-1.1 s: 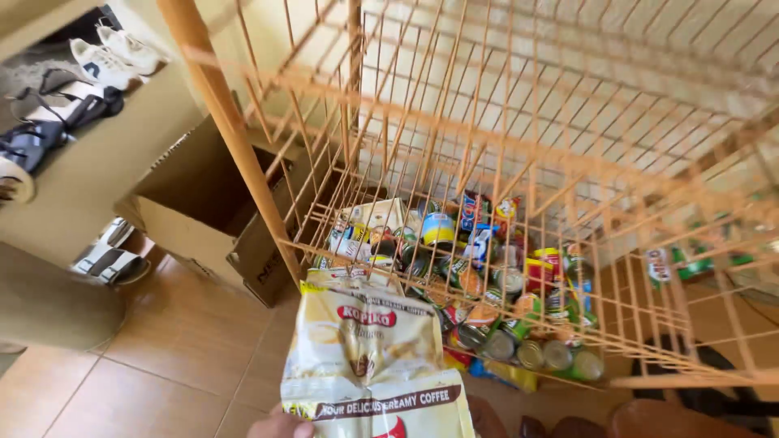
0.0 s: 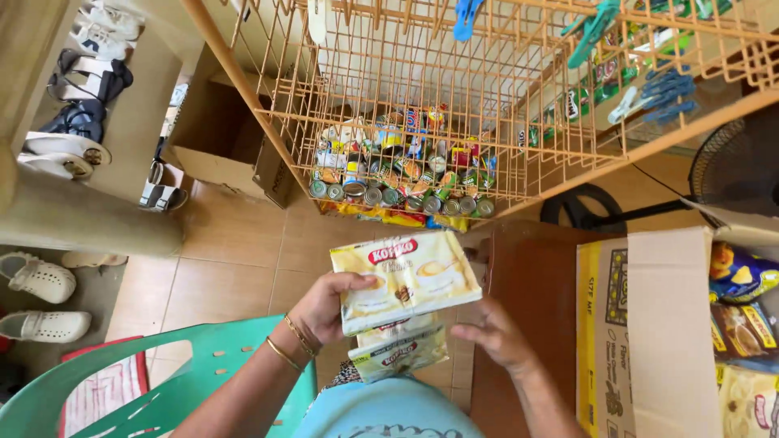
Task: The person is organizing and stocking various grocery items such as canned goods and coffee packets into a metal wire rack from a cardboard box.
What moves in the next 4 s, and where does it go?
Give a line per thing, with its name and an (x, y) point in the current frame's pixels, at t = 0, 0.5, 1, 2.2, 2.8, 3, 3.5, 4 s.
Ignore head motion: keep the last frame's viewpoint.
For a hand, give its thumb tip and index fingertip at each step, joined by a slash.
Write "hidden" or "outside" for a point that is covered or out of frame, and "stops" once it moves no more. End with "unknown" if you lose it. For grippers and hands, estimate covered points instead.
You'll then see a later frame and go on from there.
strip of cream Kopiko Blanca coffee sachets: (402, 298) (433, 291) (460, 300) (561, 187) (577, 244) (449, 328) (409, 306) (385, 325)
left hand: (372, 277)/(400, 274) (372, 263)/(412, 270) (429, 288)/(443, 270) (407, 279)/(410, 254) (388, 367)/(396, 330) (421, 293)/(419, 281) (419, 248)/(407, 236) (342, 240)/(405, 251)
right hand: (454, 329)/(446, 294) (510, 280)/(485, 264) (530, 282)/(587, 219) unknown

